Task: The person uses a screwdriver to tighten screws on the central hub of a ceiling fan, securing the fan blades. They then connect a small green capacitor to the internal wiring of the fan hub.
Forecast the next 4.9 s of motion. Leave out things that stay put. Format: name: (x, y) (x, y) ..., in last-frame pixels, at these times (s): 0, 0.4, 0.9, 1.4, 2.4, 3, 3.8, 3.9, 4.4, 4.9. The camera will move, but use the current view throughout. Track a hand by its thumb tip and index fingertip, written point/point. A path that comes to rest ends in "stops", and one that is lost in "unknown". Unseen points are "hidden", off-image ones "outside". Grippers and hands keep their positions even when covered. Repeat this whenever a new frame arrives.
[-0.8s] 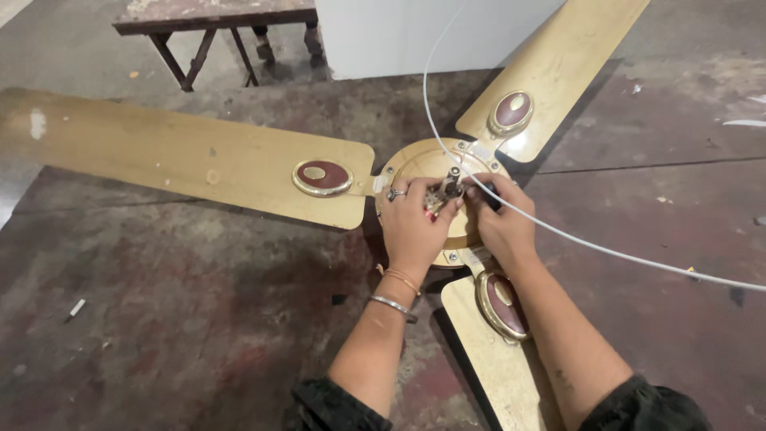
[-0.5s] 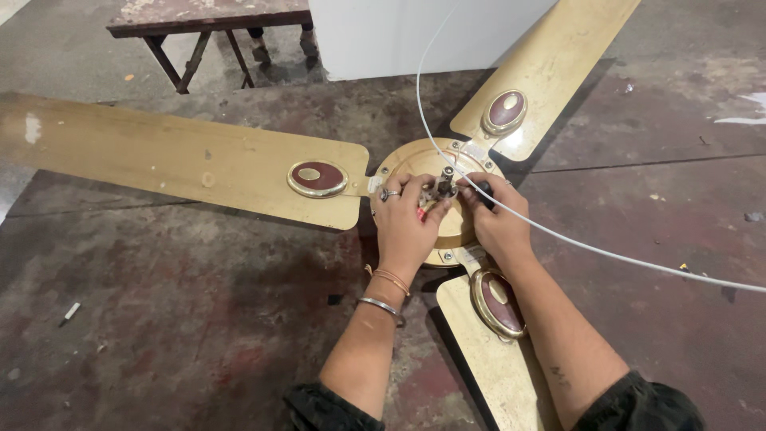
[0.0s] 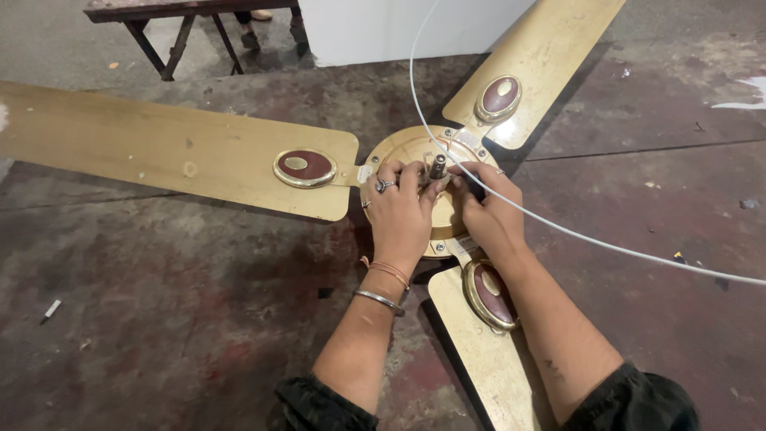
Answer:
black-handled screwdriver: (474, 187) (478, 182) (478, 181) (483, 176) (482, 180) (482, 180) (505, 177) (493, 180) (494, 184) (482, 173)
left hand: (438, 186)/(421, 167) (440, 187)/(420, 170) (442, 190)/(424, 176) (443, 190)/(427, 177) (445, 193)/(425, 159) (443, 189)/(428, 152) (431, 189)/(438, 151) (431, 191)/(437, 150) (435, 189)/(436, 147) (429, 182)/(431, 169)
right hand: (455, 181)/(455, 170) (455, 178)/(454, 171) (451, 178)/(453, 172) (450, 177)/(454, 173) (455, 180)/(457, 174) (459, 180)/(460, 173) (474, 165)/(480, 159) (462, 173)/(473, 165) (464, 176)/(472, 168) (453, 170)/(457, 161)

